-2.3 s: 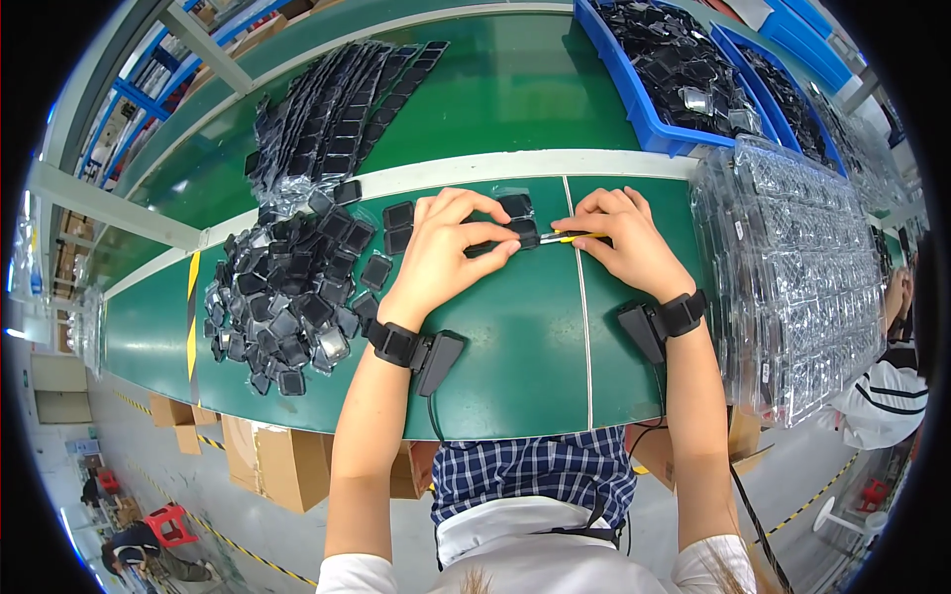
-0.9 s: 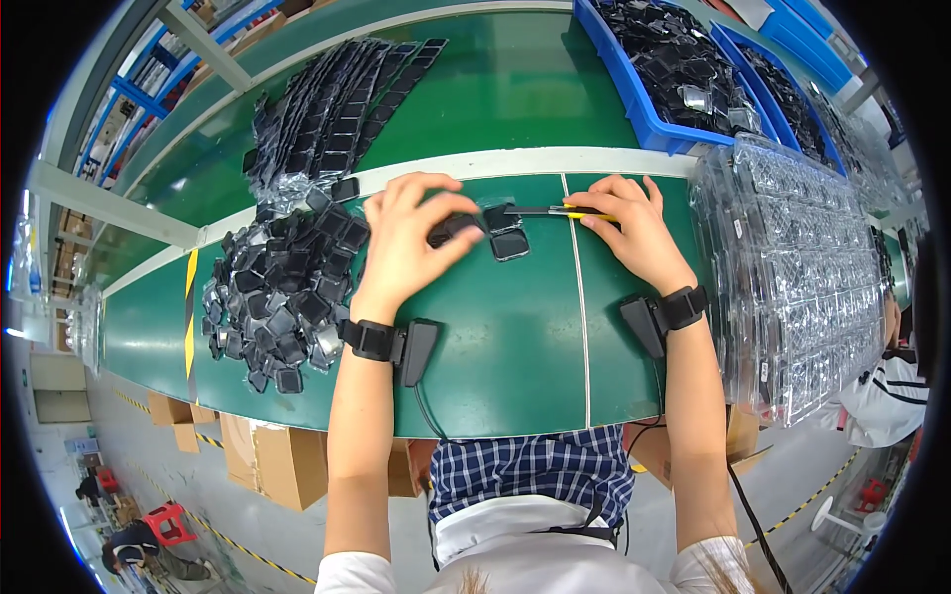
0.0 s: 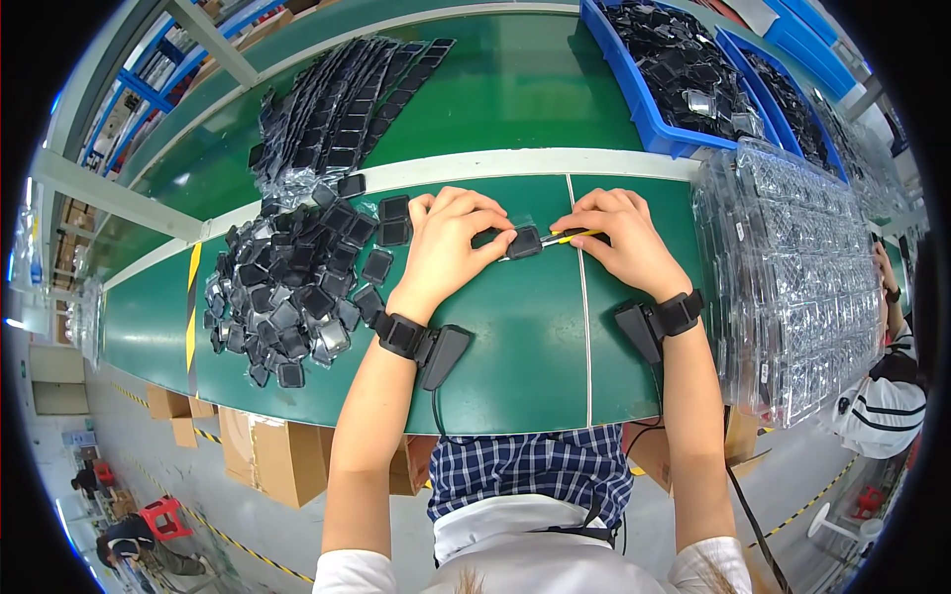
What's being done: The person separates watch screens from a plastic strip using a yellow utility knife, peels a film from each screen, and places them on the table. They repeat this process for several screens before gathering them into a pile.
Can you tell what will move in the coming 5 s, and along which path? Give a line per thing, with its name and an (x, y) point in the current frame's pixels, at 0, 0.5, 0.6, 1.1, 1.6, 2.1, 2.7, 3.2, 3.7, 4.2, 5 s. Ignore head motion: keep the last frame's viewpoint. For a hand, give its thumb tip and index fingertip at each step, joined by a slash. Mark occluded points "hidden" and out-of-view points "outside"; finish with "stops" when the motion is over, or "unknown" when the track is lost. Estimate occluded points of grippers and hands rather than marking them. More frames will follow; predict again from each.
yellow utility knife: (565, 236) (557, 234) (574, 235) (621, 176) (614, 180) (609, 183) (601, 191) (604, 183) (587, 197) (576, 237) (584, 233)
plastic strip of watch screens: (406, 88) (406, 88) (406, 88) (406, 88) (406, 88) (406, 88) (406, 87) (426, 93) (496, 146) (507, 162) (506, 165)
left hand: (509, 239)/(502, 231) (510, 237)/(504, 229) (508, 238)/(503, 229) (547, 243)/(540, 198) (453, 196)/(419, 170) (382, 212)/(355, 192) (355, 156)/(352, 149) (432, 149)/(432, 146) (509, 238)/(511, 227) (529, 241)/(529, 224) (516, 236)/(513, 227)
right hand: (575, 243)/(559, 229) (569, 235)/(551, 228) (585, 236)/(568, 229) (628, 184)/(617, 167) (628, 189)/(618, 171) (620, 191)/(609, 177) (612, 201)/(601, 184) (616, 195)/(606, 179) (602, 206)/(592, 187) (583, 246)/(567, 233) (599, 236)/(583, 226)

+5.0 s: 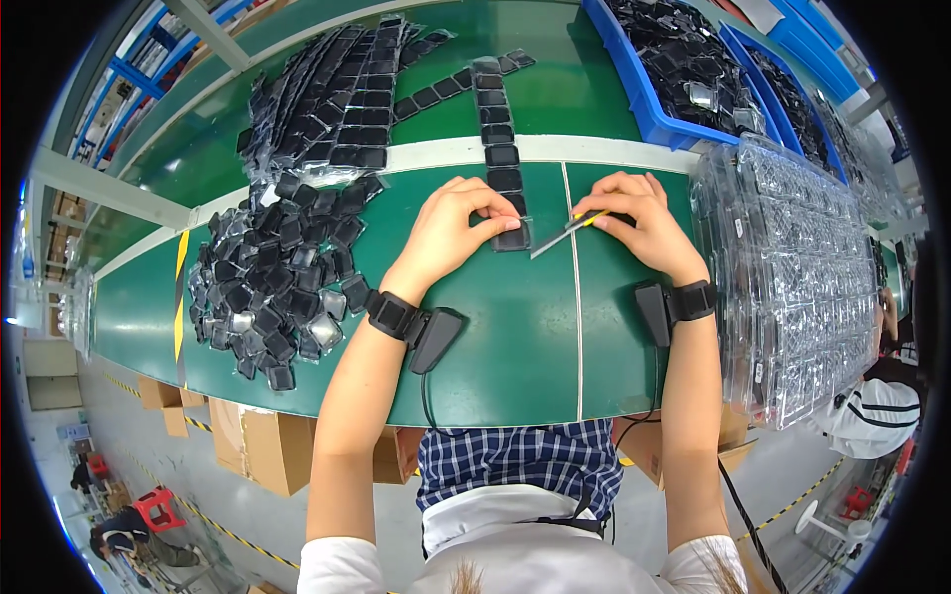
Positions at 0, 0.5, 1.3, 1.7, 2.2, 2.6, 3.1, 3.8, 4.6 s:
yellow utility knife: (580, 223) (568, 204) (567, 204) (562, 223) (560, 229) (579, 203) (568, 212) (557, 225) (576, 203)
black watch screen: (510, 238) (494, 261) (491, 285) (491, 285) (491, 285) (491, 285) (491, 285) (491, 285) hidden
black watch screen: hidden hidden hidden (522, 228) (522, 232) (506, 282) (505, 280) (505, 280) hidden
black watch screen: hidden hidden hidden hidden hidden hidden hidden (522, 226) (500, 284)
left hand: (509, 225)/(506, 215) (490, 260)/(501, 227) (500, 269)/(509, 238) (516, 229)/(513, 217) (517, 221)/(509, 210) (499, 271)/(498, 254) (517, 230)/(519, 216) (519, 218)/(510, 206) (499, 270)/(497, 252)
right hand: (595, 227)/(579, 216) (585, 214)/(568, 195) (583, 216)/(567, 195) (575, 229)/(557, 215) (582, 225)/(566, 215) (597, 212)/(584, 194) (577, 219)/(563, 202) (576, 231)/(557, 216) (594, 212)/(579, 192)

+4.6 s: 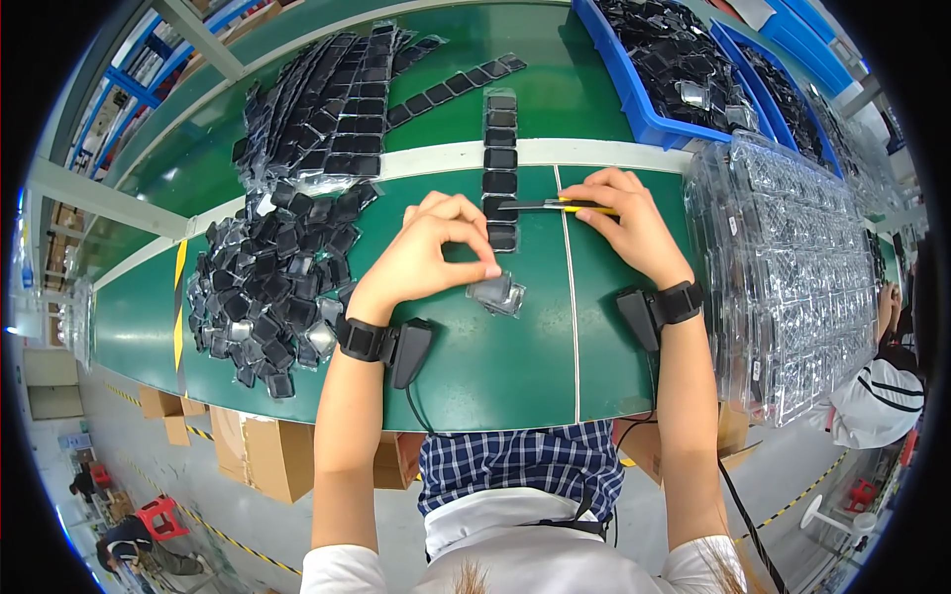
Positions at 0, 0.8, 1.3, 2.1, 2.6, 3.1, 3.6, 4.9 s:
yellow utility knife: (566, 205) (543, 221) (575, 206) (540, 214) (533, 215) (561, 196) (548, 202) (560, 198)
plastic strip of watch screens: (501, 169) (492, 167) (484, 172) (484, 167) (483, 171) (485, 174) (483, 167) (484, 186)
black watch screen: hidden (502, 226) (492, 235) (490, 284) (490, 284) hidden hidden hidden
black watch screen: hidden hidden hidden (501, 218) (501, 224) (496, 284) (493, 281) hidden
left hand: (490, 274)/(488, 256) (498, 219)/(491, 207) (489, 224)/(480, 215) (493, 223)/(491, 210) (493, 215)/(487, 202) (490, 273)/(496, 251) (486, 232)/(491, 213) (481, 276)/(483, 257)
right hand: (584, 213)/(568, 193) (557, 228)/(542, 211) (588, 215)/(574, 197) (556, 219)/(540, 201) (551, 216)/(534, 201) (576, 208)/(564, 188) (560, 211)/(547, 193) (577, 209)/(566, 189)

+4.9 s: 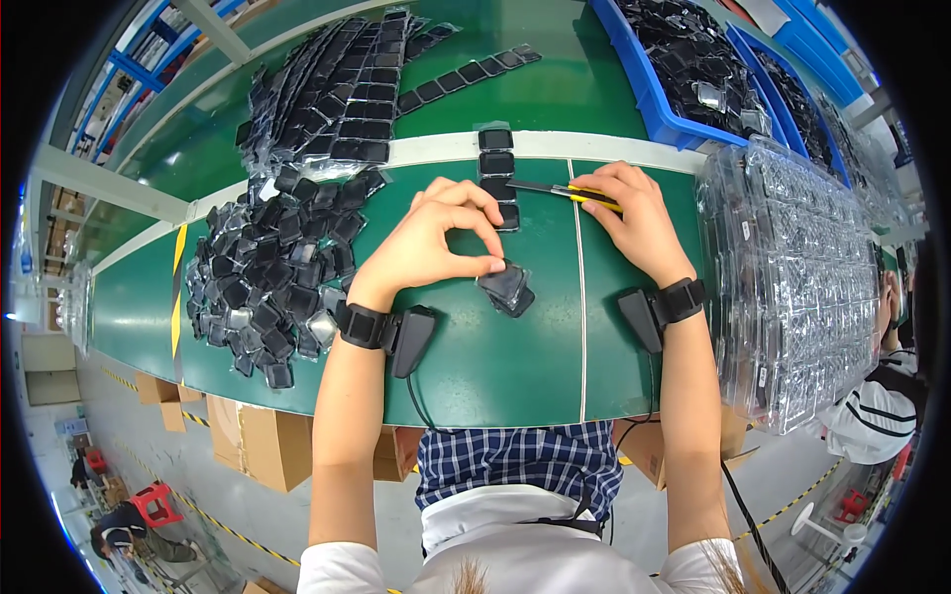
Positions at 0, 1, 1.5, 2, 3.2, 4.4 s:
yellow utility knife: (574, 193) (540, 208) (579, 194) (558, 192) (562, 208) (550, 200)
black watch screen: (502, 281) (475, 286) stops
black watch screen: hidden (503, 211) (492, 214) (467, 277) stops
black watch screen: hidden hidden hidden hidden (488, 213) (455, 271)
left hand: (491, 269)/(494, 250) (492, 206)/(487, 191) (480, 212)/(475, 203) (481, 235)/(484, 207) (480, 206)/(476, 194) (488, 217)/(488, 200)
right hand: (590, 205)/(580, 184) (555, 214)/(538, 199) (592, 203)/(577, 184) (574, 203)/(560, 182) (575, 210)/(558, 194) (568, 212)/(551, 190)

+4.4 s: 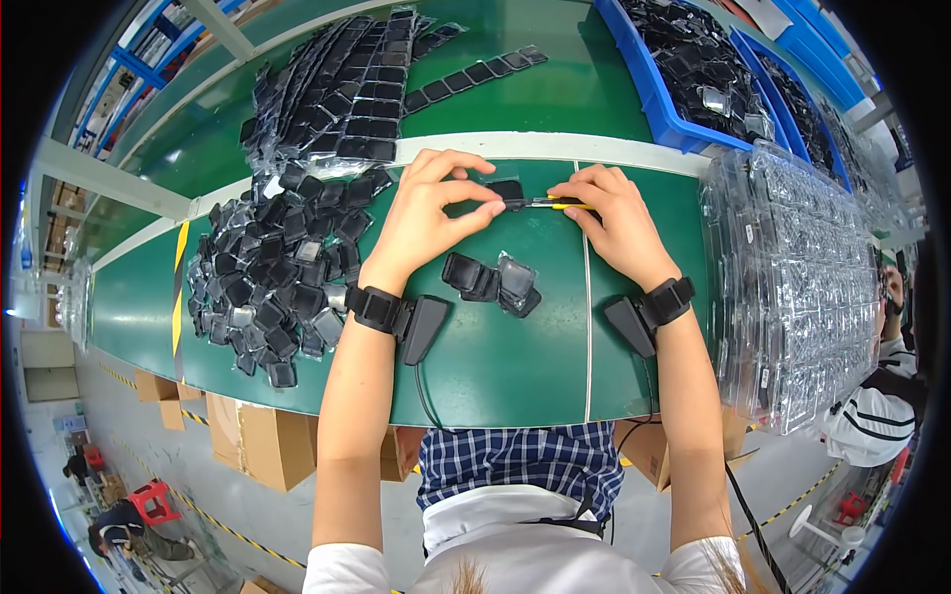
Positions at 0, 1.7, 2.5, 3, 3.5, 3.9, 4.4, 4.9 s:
yellow utility knife: (556, 202) (610, 173) (608, 178) (608, 178) (603, 177) (594, 184) (555, 218) (548, 235)
plastic strip of watch screens: (389, 82) (389, 82) (389, 82) (389, 82) (420, 69) (465, 102) (471, 140) (480, 159)
black watch screen: hidden hidden hidden hidden hidden hidden (501, 221) (503, 241)
left hand: (494, 218)/(494, 201) (554, 294)/(554, 235) (419, 218)/(401, 185) (369, 217)/(355, 188) (404, 157)/(418, 129) (502, 206)/(513, 184) (508, 225)/(508, 192) (506, 236)/(491, 221)
right hand: (573, 213)/(557, 192) (626, 182)/(614, 163) (622, 187)/(611, 169) (623, 187)/(612, 169) (622, 187)/(612, 169) (609, 195)/(599, 176) (572, 225)/(553, 208) (564, 238)/(544, 227)

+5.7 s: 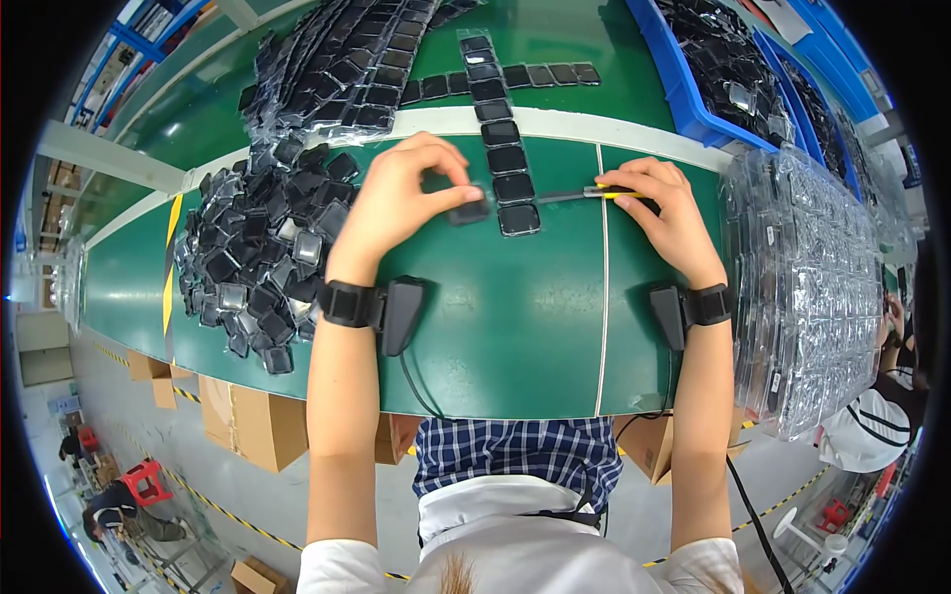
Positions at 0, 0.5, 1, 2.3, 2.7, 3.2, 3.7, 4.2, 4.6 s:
yellow utility knife: (606, 193) (575, 196) (558, 193) (605, 167) (572, 201) (563, 219) (600, 207) (574, 195) (562, 213)
plastic strip of watch screens: (501, 132) (501, 127) (496, 120) (497, 115) (507, 150) stops
black watch screen: hidden hidden hidden hidden hidden (526, 231) (498, 201) hidden hidden
left hand: (474, 197)/(460, 184) (501, 229)/(501, 211) (498, 186)/(490, 174) (503, 207)/(502, 187) (516, 232)/(515, 222) (520, 222)/(508, 213) (483, 193)/(470, 186) (499, 249)/(507, 212) (511, 208)/(506, 196)
right hand: (619, 202)/(603, 186) (594, 205)/(576, 182) (577, 201)/(557, 181) (620, 177)/(607, 156) (588, 208)/(570, 190) (580, 222)/(560, 211) (613, 217)/(594, 200) (593, 204)/(577, 183) (582, 216)/(565, 200)

